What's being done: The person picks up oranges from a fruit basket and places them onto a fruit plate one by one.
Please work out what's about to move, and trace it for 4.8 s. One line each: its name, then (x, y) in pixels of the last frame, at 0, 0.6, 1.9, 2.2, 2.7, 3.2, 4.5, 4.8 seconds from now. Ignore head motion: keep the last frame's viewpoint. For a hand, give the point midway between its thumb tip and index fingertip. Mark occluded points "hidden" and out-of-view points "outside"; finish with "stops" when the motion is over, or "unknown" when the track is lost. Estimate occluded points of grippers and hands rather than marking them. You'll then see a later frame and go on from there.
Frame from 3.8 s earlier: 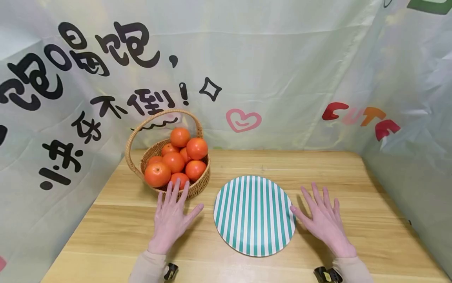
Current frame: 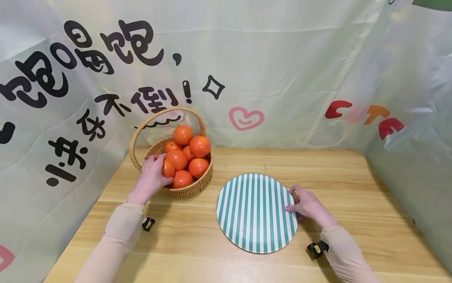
orange: (163, 168) (182, 168) (250, 177) (255, 177) (260, 178) stops
left hand: (172, 167) (191, 164) (258, 177) (263, 177) stops

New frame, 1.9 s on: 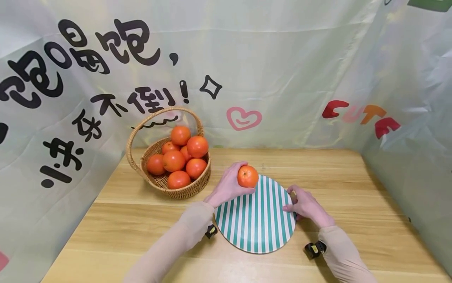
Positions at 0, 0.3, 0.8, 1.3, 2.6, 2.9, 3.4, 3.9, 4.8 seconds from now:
orange: (247, 177) (253, 177) (257, 178) (258, 179) (257, 178) stops
left hand: (255, 177) (261, 177) (265, 178) (266, 179) (265, 177) (263, 177) (252, 182) (234, 189) (222, 202)
right hand: (290, 202) (290, 202) (290, 202) (290, 202) (290, 202) (289, 202) (289, 202) (289, 202) (287, 191)

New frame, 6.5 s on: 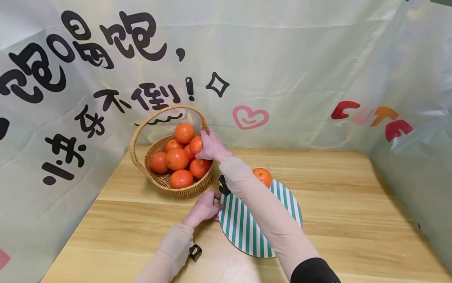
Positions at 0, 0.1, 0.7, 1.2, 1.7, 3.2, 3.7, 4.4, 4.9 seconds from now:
orange: (200, 146) (200, 146) (211, 139) (241, 147) (271, 156) (287, 183) (285, 189) (282, 191) (282, 191)
right hand: (201, 145) (200, 145) (212, 136) (248, 133) (279, 145) (287, 183) (284, 189) stops

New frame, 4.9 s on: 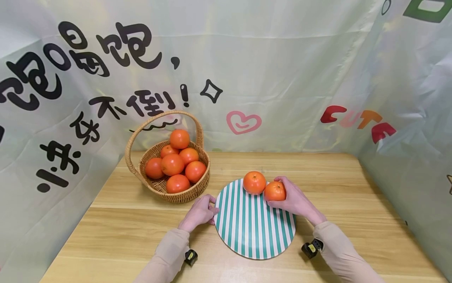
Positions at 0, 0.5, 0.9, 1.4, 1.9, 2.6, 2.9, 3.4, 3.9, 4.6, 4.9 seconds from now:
left hand: (221, 208) (221, 208) (221, 208) (221, 208) (221, 208) (219, 199) (207, 167) (188, 135) (187, 136) (187, 131) (191, 131)
right hand: (275, 192) (276, 193) (276, 193) (276, 193) (281, 195) (292, 208) stops

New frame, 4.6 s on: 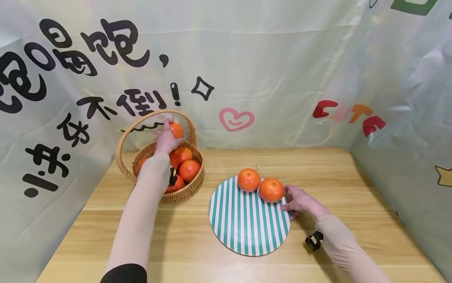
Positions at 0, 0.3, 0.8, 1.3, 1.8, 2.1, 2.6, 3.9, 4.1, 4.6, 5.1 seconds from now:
orange: (174, 132) (178, 133) (187, 139) (200, 154) (213, 173) (219, 181) (226, 187) stops
left hand: (180, 130) (184, 130) (194, 134) (207, 152) (220, 173) (225, 179) (231, 187) stops

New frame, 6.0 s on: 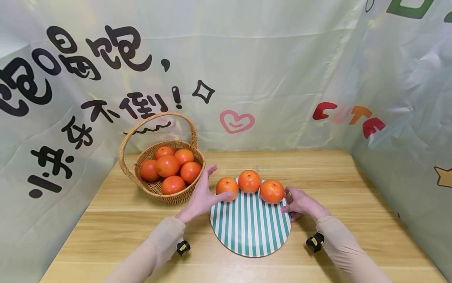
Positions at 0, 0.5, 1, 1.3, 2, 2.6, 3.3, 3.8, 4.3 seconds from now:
left hand: (227, 179) (211, 166) (188, 151) (180, 149) (170, 152) (172, 156) (174, 159) stops

